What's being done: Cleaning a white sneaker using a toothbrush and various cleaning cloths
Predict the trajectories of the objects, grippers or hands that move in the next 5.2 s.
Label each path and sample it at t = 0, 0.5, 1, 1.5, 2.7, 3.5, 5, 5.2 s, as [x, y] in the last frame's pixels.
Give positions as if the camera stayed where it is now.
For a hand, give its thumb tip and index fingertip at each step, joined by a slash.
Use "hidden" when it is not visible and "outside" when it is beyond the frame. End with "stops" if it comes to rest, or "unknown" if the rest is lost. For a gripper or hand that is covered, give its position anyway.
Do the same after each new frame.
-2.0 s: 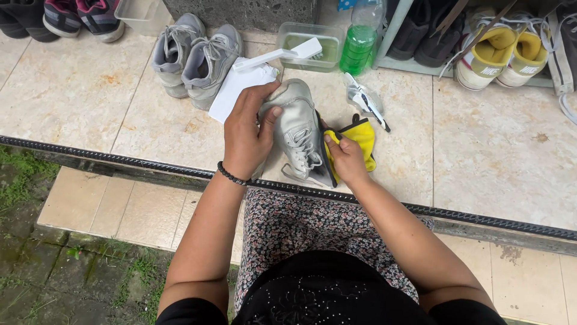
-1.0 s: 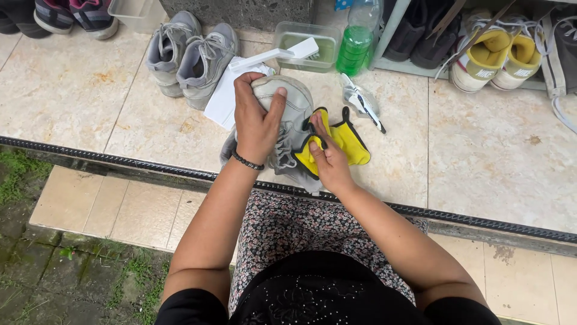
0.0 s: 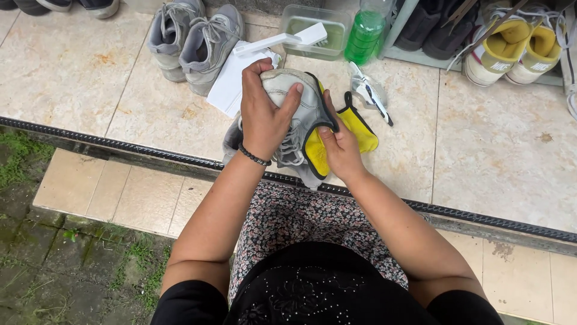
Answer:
yellow and gray cleaning cloth: [341, 135] [344, 137] [356, 120] [341, 132] [326, 132] [338, 148] [342, 146] [339, 150]
left hand: [298, 87]/[269, 68] [283, 85]/[255, 73] [300, 110]/[286, 67] [300, 100]/[287, 70] [290, 91]/[300, 72] [285, 80]/[294, 67] [296, 123]/[292, 106] [279, 112]/[271, 98]
right hand: [318, 127]/[325, 96] [315, 143]/[316, 117] [379, 120]/[371, 116] [351, 131]/[342, 124] [325, 111]/[323, 89] [338, 142]/[349, 158] [307, 154]/[304, 127] [329, 139]/[326, 120]

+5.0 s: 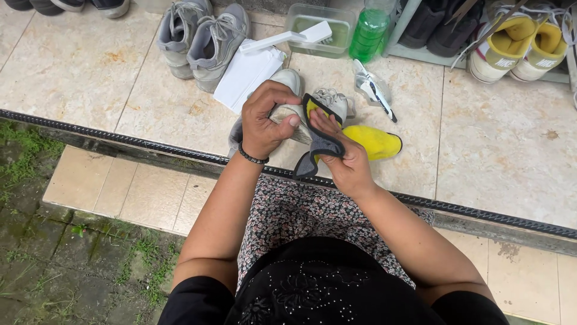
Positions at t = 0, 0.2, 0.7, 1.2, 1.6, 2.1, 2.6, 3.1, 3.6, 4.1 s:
white sneaker: [302, 117] [300, 112] [304, 105] [302, 99] [300, 100] [299, 103] [302, 109] [305, 117] [308, 121] [311, 118]
yellow and gray cleaning cloth: [347, 141] [343, 146] [345, 145] [340, 146] [343, 144] [359, 131] [365, 134] [366, 136] [362, 144] [361, 144]
left hand: [302, 117]/[298, 101] [285, 106]/[277, 92] [286, 84]/[283, 77] [261, 68]/[266, 58] [271, 68]/[270, 64] [313, 93]/[287, 80] [319, 110]/[297, 90] [319, 126]/[295, 98] [306, 131]/[276, 101] [314, 131]/[283, 93]
right hand: [312, 148]/[309, 121] [333, 135]/[331, 116] [327, 134]/[329, 113] [326, 131]/[322, 115] [320, 129]/[318, 111] [323, 110]/[312, 89] [327, 120]/[318, 95] [330, 121]/[323, 100] [342, 113]/[341, 110] [350, 115]/[349, 112]

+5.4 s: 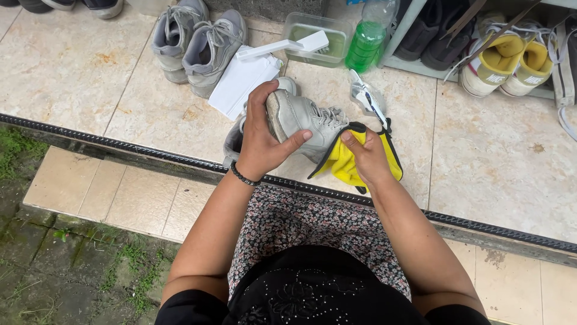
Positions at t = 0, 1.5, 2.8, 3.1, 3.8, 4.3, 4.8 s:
white sneaker: [308, 125] [305, 119] [298, 98] [296, 95] [294, 97] [303, 105] [303, 101]
yellow and gray cleaning cloth: [353, 158] [348, 171] [351, 163] [345, 168] [346, 169] [350, 173] [344, 167]
left hand: [310, 131]/[276, 85] [291, 106]/[276, 67] [321, 117]/[319, 119] [326, 124]/[328, 124] [330, 123]/[334, 117] [340, 150]/[345, 144] [319, 128]/[324, 120]
right hand: [346, 134]/[346, 130] [340, 145]/[350, 145] [347, 117]/[342, 121] [327, 124]/[331, 102] [331, 131]/[333, 128] stops

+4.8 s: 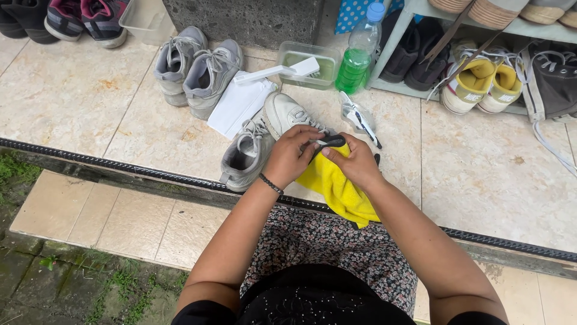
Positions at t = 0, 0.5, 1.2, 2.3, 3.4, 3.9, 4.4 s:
white sneaker: [300, 120] [296, 118] [312, 139] [318, 148] [315, 148] [316, 149] [324, 153]
yellow and gray cleaning cloth: [341, 182] [340, 179] [354, 194] [387, 202] [334, 191] [326, 193] [373, 184]
left hand: [316, 145]/[321, 138] [323, 142]/[323, 140] [308, 133]/[304, 135] [294, 129]/[293, 134] [308, 158]/[308, 156] [303, 158]/[301, 151] [309, 161]/[315, 146]
right hand: [324, 148]/[328, 144] [337, 139]/[340, 138] [363, 163]/[364, 169] [422, 168]/[417, 170] [333, 165]/[335, 159] [331, 165]/[341, 165] [441, 156]/[433, 141]

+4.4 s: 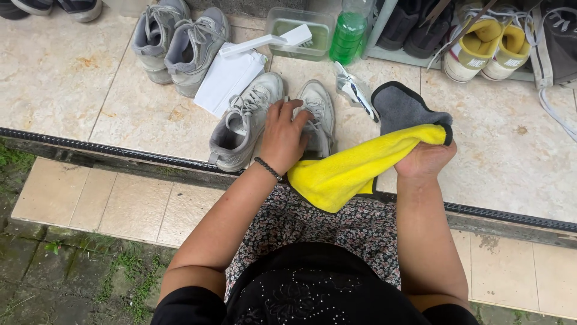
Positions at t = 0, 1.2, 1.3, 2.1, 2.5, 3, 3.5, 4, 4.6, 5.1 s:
white sneaker: [317, 125] [311, 134] [311, 134] [313, 133] [314, 136] [310, 142] [311, 139] [310, 143] [310, 143] [311, 138]
yellow and gray cleaning cloth: [370, 155] [341, 166] [341, 165] [352, 172] [361, 173] [352, 170] [358, 173] [355, 173] [355, 174] [347, 160]
left hand: [303, 134]/[308, 118] [315, 133]/[314, 130] [316, 135]/[314, 130] [320, 128]/[317, 129] [328, 131]/[334, 119] [344, 127]/[339, 127] [331, 125]/[337, 109] [333, 107]/[326, 109] [347, 125]/[339, 125] [301, 139]/[307, 115]
right hand: [441, 122]/[433, 107] [330, 137]/[330, 129] [333, 134]/[333, 125] [342, 145]/[338, 140] [365, 143]/[362, 137] [357, 139]/[355, 130] [368, 150]/[365, 141] [363, 151]/[361, 142] [365, 147]/[364, 137] [341, 127]/[346, 112]

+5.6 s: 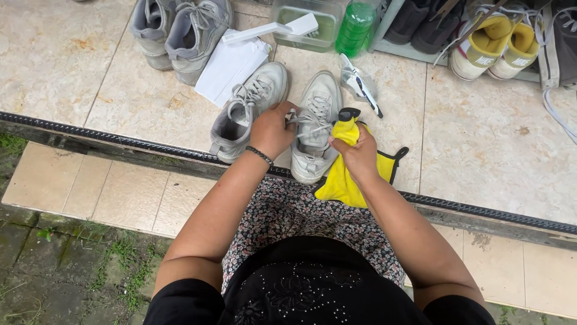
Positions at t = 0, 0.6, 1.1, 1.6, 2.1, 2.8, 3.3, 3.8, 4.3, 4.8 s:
yellow and gray cleaning cloth: [349, 164] [343, 166] [345, 165] [338, 149] [343, 152] [346, 155] [346, 157] [343, 146] [343, 159] [335, 154]
left hand: [289, 125]/[294, 112] [300, 123]/[307, 99] [315, 110]/[314, 111] [323, 103]/[322, 103] [321, 86]/[316, 87] [335, 118]/[333, 109] [313, 86]/[310, 87] [334, 111]/[334, 113] [312, 87]/[309, 91] [332, 103]/[333, 109]
right hand: [328, 139]/[338, 128] [322, 138]/[336, 130] [330, 137]/[343, 130] [336, 105]/[331, 110] [349, 123]/[344, 126] [349, 127]/[344, 127] [355, 136]/[354, 141] [358, 117]/[347, 111] [345, 128]/[344, 129] [340, 114]/[330, 112]

